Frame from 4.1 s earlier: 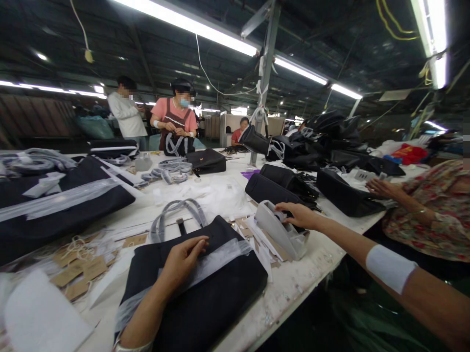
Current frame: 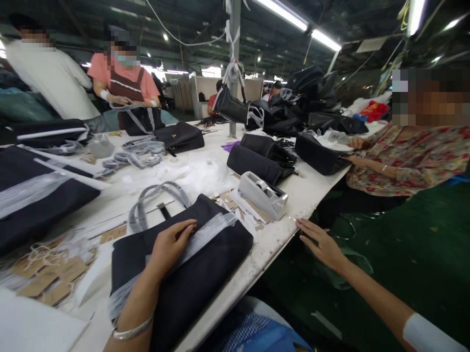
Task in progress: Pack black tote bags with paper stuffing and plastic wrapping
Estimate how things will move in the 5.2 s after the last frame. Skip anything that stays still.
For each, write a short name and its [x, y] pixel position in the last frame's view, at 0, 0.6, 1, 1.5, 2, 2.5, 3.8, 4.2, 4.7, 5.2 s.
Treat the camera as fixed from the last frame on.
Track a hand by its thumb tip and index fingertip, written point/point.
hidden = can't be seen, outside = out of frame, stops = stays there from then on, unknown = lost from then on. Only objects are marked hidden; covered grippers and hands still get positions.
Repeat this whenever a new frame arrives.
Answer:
piece of clear tape: hidden hidden hidden hidden hidden [288, 185] [291, 206] [298, 214] [216, 226] [211, 228]
left hand: [194, 227]/[196, 222] [183, 219]/[188, 213] [216, 250]/[216, 234] [218, 261]/[217, 237] stops
right hand: [303, 238]/[296, 227] [216, 254]/[205, 234] [219, 249]/[211, 230] [277, 192]/[275, 189] [269, 184]/[270, 191] [294, 180]/[289, 183] [290, 204]/[293, 207] [296, 211]/[300, 213] [214, 228]/[221, 230] [212, 229]/[219, 225]

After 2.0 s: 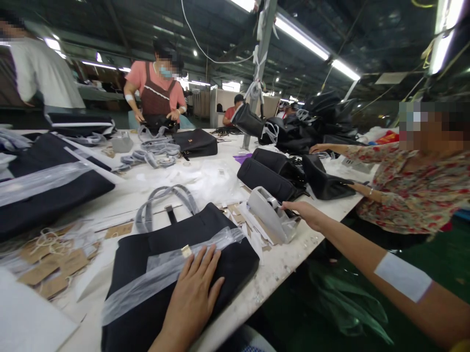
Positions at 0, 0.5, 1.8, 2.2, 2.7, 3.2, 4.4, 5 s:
black tote bag with wrapped handles: [180, 274] [180, 274] [180, 274] [180, 274] [180, 274] [180, 274] [180, 274] [193, 274]
piece of clear tape: hidden [303, 206] [303, 229] [309, 238] [224, 239] [217, 240] hidden hidden
right hand: [282, 201]/[281, 209] [311, 203]/[304, 204] [303, 226]/[304, 229] [308, 235]/[311, 238] [223, 242]/[228, 244] [218, 241]/[225, 237] [230, 261]/[220, 240] [238, 251]/[232, 231]

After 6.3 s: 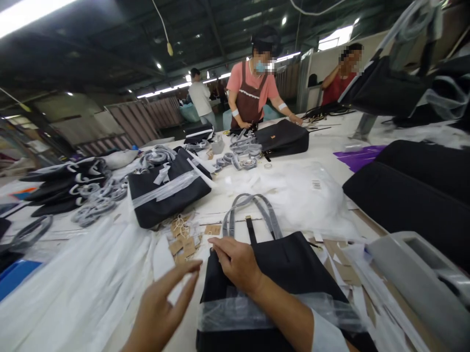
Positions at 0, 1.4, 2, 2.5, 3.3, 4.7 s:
black tote bag with wrapped handles: [275, 298] [273, 280] [277, 276] [278, 281] [272, 306] [249, 240]
left hand: [197, 275]/[202, 261] [244, 178]/[243, 188] [245, 179]/[235, 184] [239, 224]/[235, 223] [256, 215]/[260, 213] [235, 213]/[250, 223]
right hand: [216, 247]/[208, 239] [214, 257]/[206, 260] [247, 213]/[240, 206] [253, 211]/[251, 227] [257, 211]/[249, 220] [245, 164]/[246, 160]

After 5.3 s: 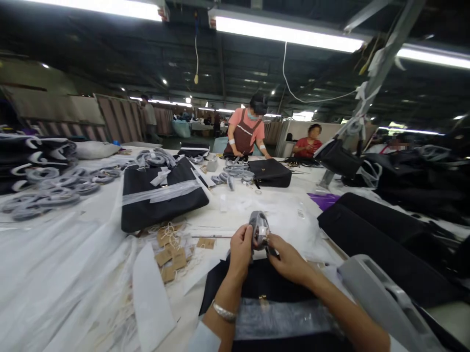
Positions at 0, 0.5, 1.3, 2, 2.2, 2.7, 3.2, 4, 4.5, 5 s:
black tote bag with wrapped handles: [268, 308] [269, 326] [277, 325] [283, 330] [280, 324] [293, 298] [270, 328] [271, 338] stops
left hand: [252, 224]/[257, 232] [258, 229]/[261, 235] [275, 233]/[271, 230] [276, 236]/[272, 231] [282, 243]/[268, 229] [272, 244]/[263, 231] [273, 242]/[261, 228] [273, 243]/[265, 230] stops
right hand: [270, 252]/[257, 239] [273, 240]/[261, 238] [271, 246]/[266, 237] [280, 242]/[270, 244] [281, 241]/[274, 246] [280, 241]/[274, 243] [275, 237]/[270, 242] [328, 292]/[324, 276] unknown

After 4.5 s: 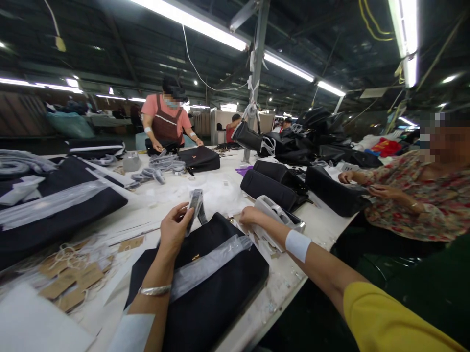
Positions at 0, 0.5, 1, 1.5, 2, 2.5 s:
black tote bag with wrapped handles: [202, 279] [203, 280] [209, 280] [210, 275] [213, 273] [208, 272]
narrow paper strip: hidden [240, 213] [210, 208] [200, 208] [198, 208] [186, 205]
left hand: [194, 209]/[189, 203] [193, 209]/[188, 203] [186, 207]/[184, 202] [185, 206]/[183, 202] [185, 206]/[182, 203] [189, 208]/[187, 204]

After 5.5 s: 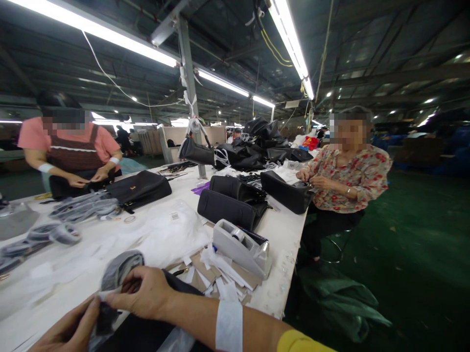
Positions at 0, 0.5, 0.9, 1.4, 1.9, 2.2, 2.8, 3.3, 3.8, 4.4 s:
black tote bag with wrapped handles: [162, 328] [163, 328] [164, 328] outside outside outside outside outside outside outside
narrow paper strip: [107, 294] [109, 292] [113, 289] [108, 285] [92, 296] [98, 296] [105, 295] [108, 293] [110, 290] [101, 295]
piece of clear tape: hidden hidden hidden hidden hidden hidden [262, 242] [271, 253] [264, 264] [104, 296]
right hand: [92, 315]/[117, 294] [93, 309]/[117, 292] [99, 297]/[111, 288] [107, 290]/[108, 293] [98, 299]/[95, 300] [208, 243]/[206, 239] [259, 236]/[260, 239] [274, 250]/[273, 251] [263, 268]/[264, 264] [99, 302]/[113, 299]

